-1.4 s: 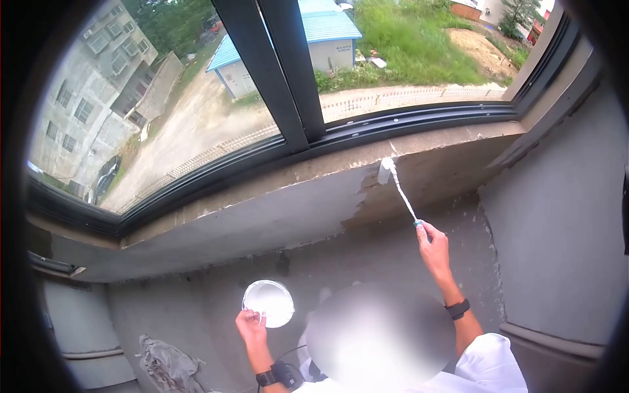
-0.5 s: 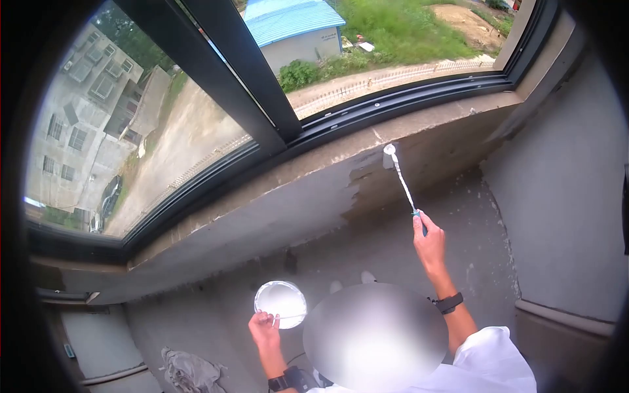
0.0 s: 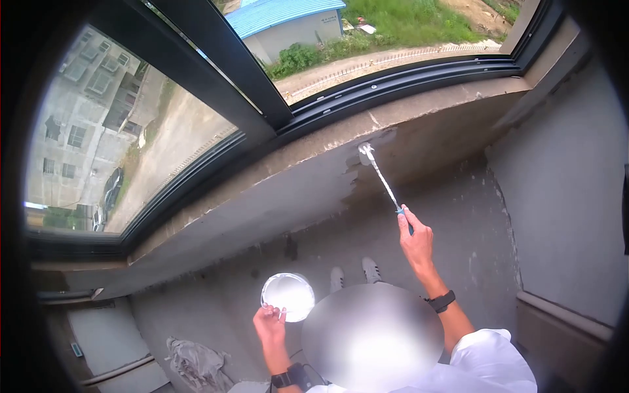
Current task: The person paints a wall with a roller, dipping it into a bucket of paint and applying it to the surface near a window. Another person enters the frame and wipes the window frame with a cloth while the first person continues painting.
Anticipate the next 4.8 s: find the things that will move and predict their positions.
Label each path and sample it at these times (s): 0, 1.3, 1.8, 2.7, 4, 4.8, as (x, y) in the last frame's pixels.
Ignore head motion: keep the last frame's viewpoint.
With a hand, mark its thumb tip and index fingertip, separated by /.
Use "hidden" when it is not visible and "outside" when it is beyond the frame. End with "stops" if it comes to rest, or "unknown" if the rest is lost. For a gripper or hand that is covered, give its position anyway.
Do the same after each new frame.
small paint roller with blue handle: (382, 179) (385, 223) (385, 174) (411, 172) (413, 173) (377, 173)
small white paint bucket: (288, 297) (312, 318) (313, 319) (326, 318) (327, 323) (333, 330)
left hand: (269, 311)/(265, 307) (297, 317)/(300, 320) (295, 327)/(299, 329) (309, 323)/(316, 327) (307, 330)/(314, 332) (313, 333)/(322, 330)
right hand: (400, 216)/(404, 207) (398, 259)/(398, 272) (393, 201)/(398, 214) (430, 206)/(433, 222) (417, 200)/(424, 214) (409, 209)/(418, 212)

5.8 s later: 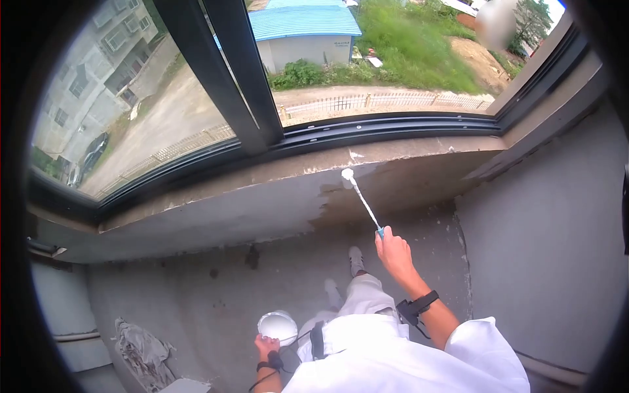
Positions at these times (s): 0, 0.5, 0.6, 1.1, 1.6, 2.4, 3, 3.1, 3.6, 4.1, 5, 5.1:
small paint roller with blue handle: (364, 202) (375, 202) (376, 200) (368, 205) (353, 209) (331, 216) (328, 215) (327, 217) (338, 208) (331, 214) (344, 234) (361, 240)
small white paint bucket: (278, 328) (275, 329) (275, 329) (279, 327) (280, 331) (286, 344) (282, 332) (282, 331) (286, 336) (279, 333) (290, 348) (290, 350)
left hand: (258, 332)/(264, 335) (256, 333)/(262, 336) (256, 332)/(261, 336) (260, 330)/(265, 335) (266, 336)/(271, 340) (274, 350)/(278, 353) (272, 341)/(277, 345) (272, 341)/(277, 346) (274, 338)/(278, 343) (268, 341)/(273, 346) (278, 350)/(282, 354) (278, 353)/(282, 355)
right hand: (381, 236)/(390, 238) (384, 236)/(391, 239) (386, 235)/(392, 239) (378, 236)/(383, 242) (368, 232)/(371, 246) (340, 223)/(342, 231) (336, 220)/(338, 227) (334, 220)/(336, 226) (355, 223)/(355, 235) (344, 225)/(346, 234) (351, 242)/(354, 252) (369, 251)/(373, 261)

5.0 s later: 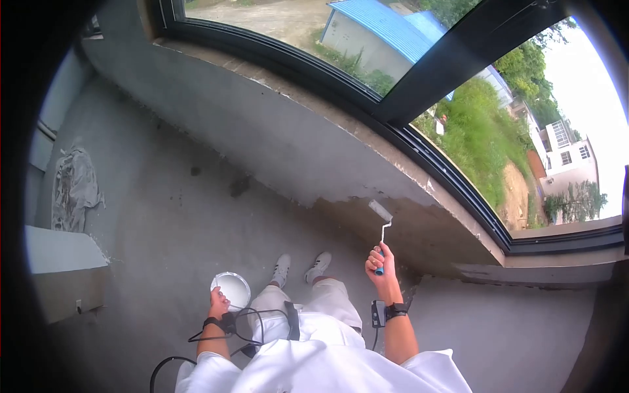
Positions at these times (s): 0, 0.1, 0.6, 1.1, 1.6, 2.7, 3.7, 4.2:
small paint roller with blue handle: (383, 232) (390, 246) (390, 332) (374, 364) (383, 321) (335, 264) (328, 260) (317, 262)
small white paint bucket: (230, 292) (228, 294) (230, 300) (260, 292) (294, 268) (297, 245) (301, 252) (300, 251)
left hand: (217, 285)/(218, 292) (214, 287)/(216, 293) (216, 291)/(216, 299) (250, 280)/(246, 286) (289, 258)/(289, 264) (306, 248)/(305, 249) (299, 253)/(299, 248) (294, 252)/(293, 251)
right hand: (382, 242)/(381, 251) (388, 259)/(387, 269) (384, 334)/(384, 342) (367, 366)/(365, 372) (375, 337)/(372, 345) (335, 276)/(331, 284) (329, 269)/(326, 276) (319, 272)/(314, 279)

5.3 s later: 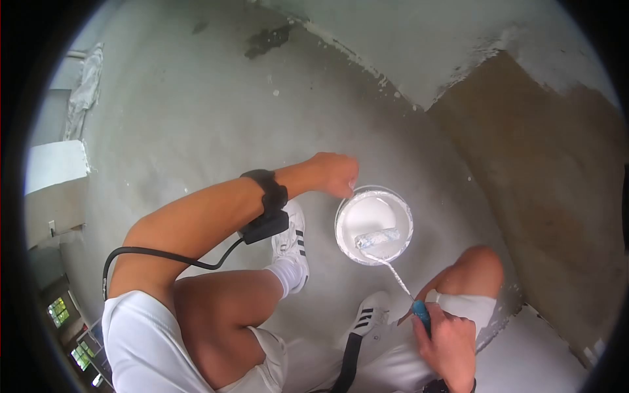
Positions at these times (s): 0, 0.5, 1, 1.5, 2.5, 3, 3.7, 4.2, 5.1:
small paint roller with blue handle: (393, 271) (429, 303) (431, 322) (412, 286) (397, 273) (398, 291) (389, 276) (384, 278) (386, 273)
small white paint bucket: (374, 227) (392, 240) (390, 244) (381, 215) (377, 208) stops
left hand: (349, 194)/(344, 187) (391, 222)/(377, 225) (408, 232)/(385, 239) (364, 182)/(358, 169) (351, 176)/(348, 163) stops
right hand: (421, 323)/(430, 311) (438, 338)/(442, 332) (444, 346)/(449, 337) (425, 313)/(431, 299) (409, 299)/(424, 283) (426, 313)/(444, 303) (414, 299)/(433, 286) (412, 302)/(430, 293) (410, 297)/(429, 287)

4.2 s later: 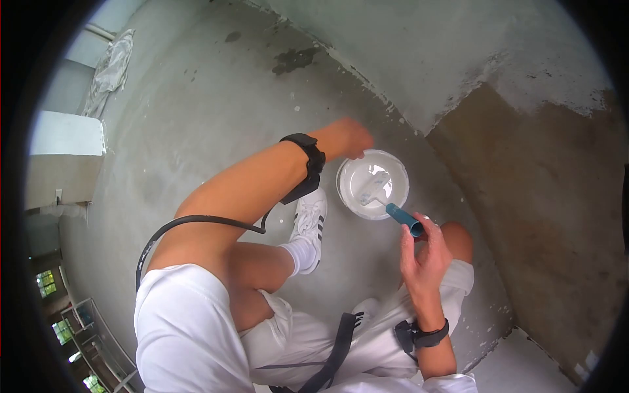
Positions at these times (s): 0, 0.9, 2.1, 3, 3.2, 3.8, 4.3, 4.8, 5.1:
small paint roller with blue handle: (383, 204) (385, 203) (388, 199) (377, 228) (379, 230) (394, 222) stops
right hand: (405, 228)/(419, 217) (404, 226)/(417, 213) (413, 224)/(426, 211) (388, 277)/(384, 286) (384, 282)/(387, 295) (391, 295)/(395, 297) (394, 290)/(397, 292) (396, 289)/(397, 288) (404, 288)/(406, 290)

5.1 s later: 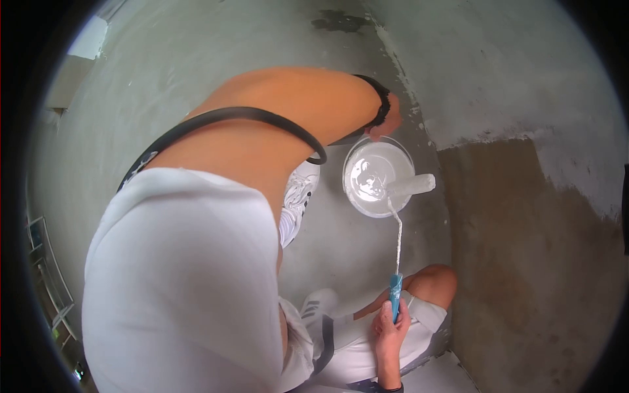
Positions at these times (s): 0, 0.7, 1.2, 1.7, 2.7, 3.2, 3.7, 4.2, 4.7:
small paint roller with blue handle: (400, 232) (398, 234) (421, 226) (441, 214) (525, 234) (520, 253) (509, 284) (494, 326) (487, 352)
left hand: (371, 138)/(369, 132) (360, 65)/(355, 66) (351, 80)/(355, 81) (355, 74)/(357, 73) (366, 80)/(367, 76) (378, 80)/(379, 77) (400, 87)/(398, 81) (452, 111)/(448, 105) (544, 299)/(546, 300)
right hand: (387, 303)/(385, 305) (399, 307)/(391, 311) (415, 299)/(403, 304) (438, 294)/(429, 299) (495, 294)/(481, 296) (491, 309)/(479, 311) (482, 332)/(472, 333) (467, 362)/(459, 362) (462, 378)/(453, 376)

